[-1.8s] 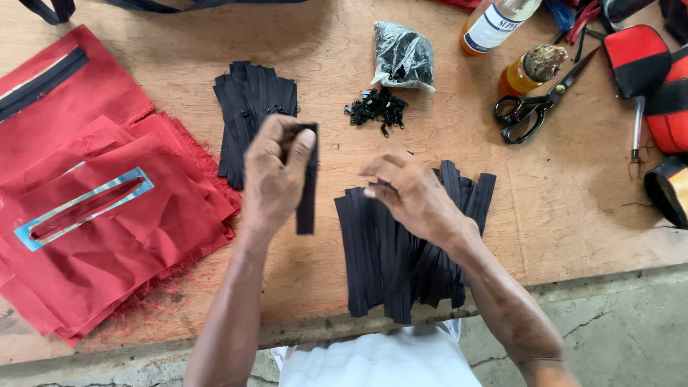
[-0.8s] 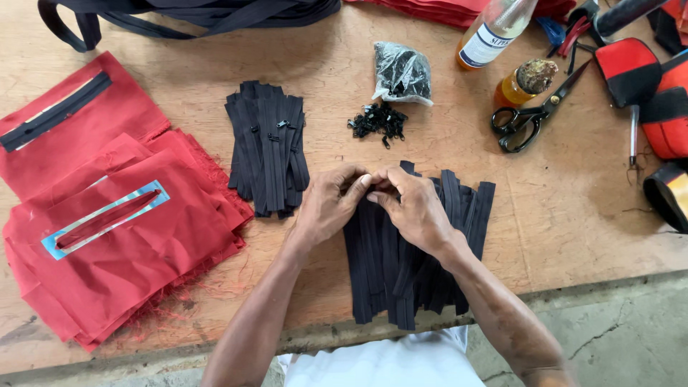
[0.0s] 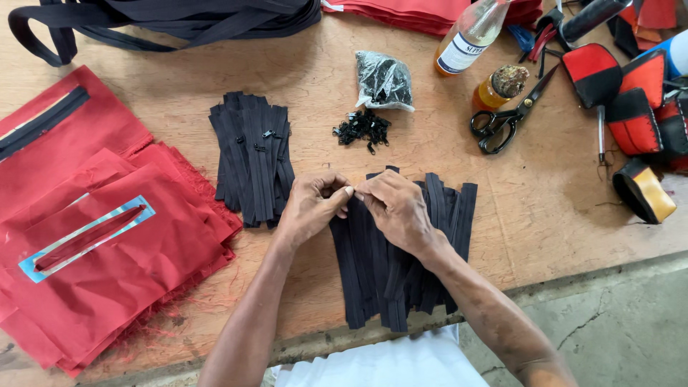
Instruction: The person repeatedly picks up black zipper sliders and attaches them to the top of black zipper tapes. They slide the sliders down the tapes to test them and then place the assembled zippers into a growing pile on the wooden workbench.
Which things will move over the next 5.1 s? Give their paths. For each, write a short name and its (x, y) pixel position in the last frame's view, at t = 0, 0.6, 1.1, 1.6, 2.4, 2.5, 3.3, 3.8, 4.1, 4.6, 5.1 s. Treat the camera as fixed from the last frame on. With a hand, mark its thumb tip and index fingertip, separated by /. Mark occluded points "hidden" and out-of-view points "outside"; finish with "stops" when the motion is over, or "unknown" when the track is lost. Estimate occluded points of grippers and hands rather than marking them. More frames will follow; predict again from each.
black zipper tape: (359, 239) (358, 230) (356, 220) stops
black zipper slider: hidden hidden hidden (366, 152) (368, 157) (368, 156) (352, 170) (347, 169) (346, 168) (350, 171) (351, 174)
left hand: (350, 187)/(354, 190) (353, 182)/(352, 186) (339, 174)/(340, 172) (340, 172)/(335, 163) (338, 173)/(331, 161) (338, 173)/(331, 162) (343, 175)/(332, 155) (346, 177)/(335, 159) (343, 176)/(342, 162) (340, 176)/(338, 164) (343, 179)/(346, 166)
right hand: (358, 193)/(358, 188) (356, 195)/(359, 190) (380, 159)/(376, 151) (368, 158)/(370, 150) (374, 161)/(370, 152) (371, 164)/(368, 152) (357, 169)/(356, 166) (352, 165)/(353, 156) (362, 156)/(358, 144) (359, 174)/(354, 173) (359, 178)/(353, 176)

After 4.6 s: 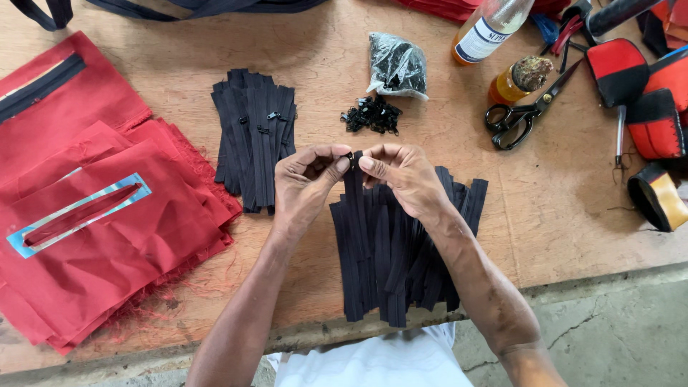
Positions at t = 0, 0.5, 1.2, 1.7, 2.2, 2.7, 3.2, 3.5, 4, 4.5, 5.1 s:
black zipper tape: (357, 207) (355, 209) (357, 208) (358, 208) (357, 206) (358, 209) (351, 206) (350, 200) (346, 203) (322, 187) (297, 147)
black zipper slider: (356, 157) (357, 160) (357, 158) (355, 159) (353, 159) hidden hidden hidden hidden (327, 168) hidden
left hand: (345, 162)/(344, 149) (348, 165)/(352, 152) (350, 166)/(352, 151) (349, 166)/(353, 152) (349, 163)/(346, 148) (344, 158)/(345, 161) (334, 151)/(337, 159) (303, 134)/(335, 150) (338, 155)/(341, 154) (324, 147)/(327, 142) (309, 146)/(318, 136)
right hand: (365, 161)/(359, 160) (364, 166)/(359, 162) (363, 162)/(359, 161) (361, 162)/(359, 160) (359, 162)/(357, 160) (351, 168)/(352, 165) (343, 168)/(345, 166) (348, 160)/(355, 160) (346, 162)/(353, 158) (347, 179)/(347, 167) (357, 215)/(352, 183)

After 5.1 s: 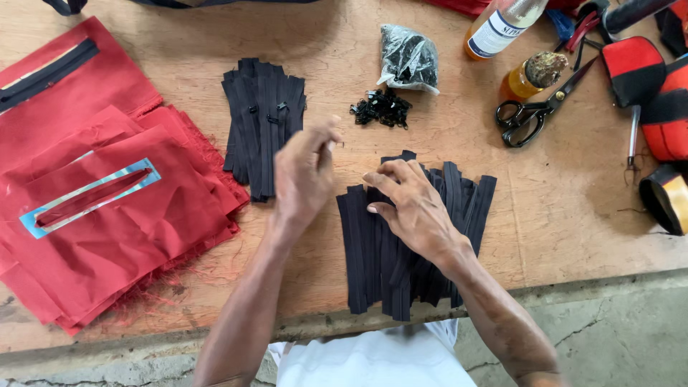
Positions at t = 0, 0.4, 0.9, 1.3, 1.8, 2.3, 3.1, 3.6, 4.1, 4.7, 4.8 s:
black zipper tape: (315, 139) (299, 110) (300, 109) (306, 124) stops
black zipper tape: hidden hidden hidden hidden hidden (372, 224) (366, 216) (360, 204) (360, 203) (366, 208) (366, 207)
black zipper slider: hidden hidden hidden hidden hidden hidden hidden (389, 127) (384, 163) (372, 152) (371, 153)
left hand: (327, 138)/(337, 128) (313, 147)/(320, 121) (310, 142)/(303, 143) (293, 121)/(289, 109) (302, 127)/(287, 104) (374, 173)/(373, 174) (362, 156)/(364, 163) (355, 155)/(360, 146) (360, 155)/(354, 139) (368, 162)/(358, 144) (368, 161)/(357, 145)
right hand: (371, 209)/(368, 177) (367, 211)/(352, 188) (365, 209)/(363, 190) (367, 208)/(367, 191) (368, 200)/(372, 188) (380, 179)/(382, 161) (375, 180)/(379, 178) (398, 129)/(394, 125) (390, 164)/(388, 159) (377, 152)/(374, 145) (378, 154)/(373, 148)

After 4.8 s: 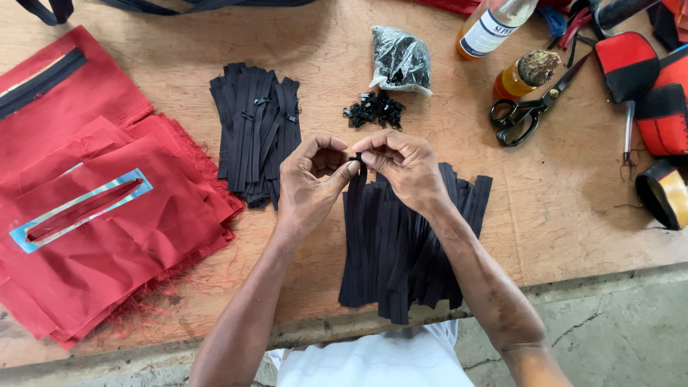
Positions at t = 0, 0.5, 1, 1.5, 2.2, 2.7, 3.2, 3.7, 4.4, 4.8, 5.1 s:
left hand: (356, 165)/(344, 149) (353, 161)/(349, 144) (351, 161)/(352, 149) (353, 165)/(356, 151) (354, 167)/(356, 153) (354, 167)/(357, 151) (355, 169)/(357, 156) (355, 168)/(357, 155) (355, 169)/(357, 156) (354, 168)/(352, 150) (355, 167)/(349, 147)
right hand: (366, 157)/(361, 151) (368, 160)/(366, 130) (366, 165)/(361, 166) stops

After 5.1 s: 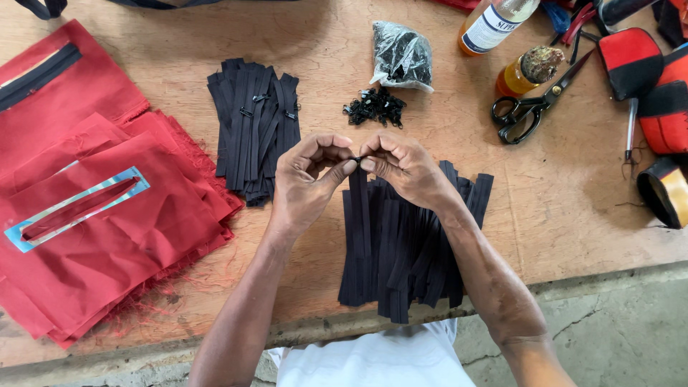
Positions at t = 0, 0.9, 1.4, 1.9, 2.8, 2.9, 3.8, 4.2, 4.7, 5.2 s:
black zipper tape: (360, 207) (353, 206) (348, 199) (343, 203) hidden hidden (258, 125) stops
black zipper slider: (358, 160) (353, 161) (350, 161) hidden hidden hidden (255, 99) stops
black zipper tape: hidden hidden hidden hidden hidden (357, 230) (359, 223) (352, 214) stops
black zipper slider: hidden hidden hidden hidden hidden hidden hidden hidden (392, 129) (377, 164)
left hand: (354, 164)/(348, 144) (332, 145)/(336, 150) (304, 130)/(344, 149) (340, 150)/(341, 147) (281, 74)/(271, 67) (307, 95)/(306, 98) (351, 164)/(355, 170) (341, 163)/(348, 156) (353, 165)/(351, 155) (353, 164)/(346, 149)
right hand: (361, 165)/(362, 160) (344, 173)/(346, 169) (350, 153)/(356, 151) (346, 170)/(352, 169) (355, 200)/(352, 186) (354, 189)/(351, 180) (366, 181)/(371, 174) (409, 124)/(400, 119) (397, 126)/(397, 124) (380, 164)/(377, 160)

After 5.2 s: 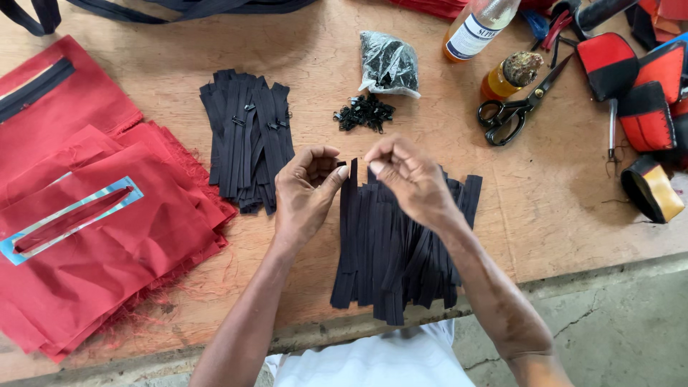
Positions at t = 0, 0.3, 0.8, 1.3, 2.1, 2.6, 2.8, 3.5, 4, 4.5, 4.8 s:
black zipper slider: (371, 168) (356, 164) stops
right hand: (374, 168)/(371, 164) (362, 164)/(358, 157) (359, 165)/(357, 157) (363, 172)/(358, 155) (362, 172)/(359, 172) stops

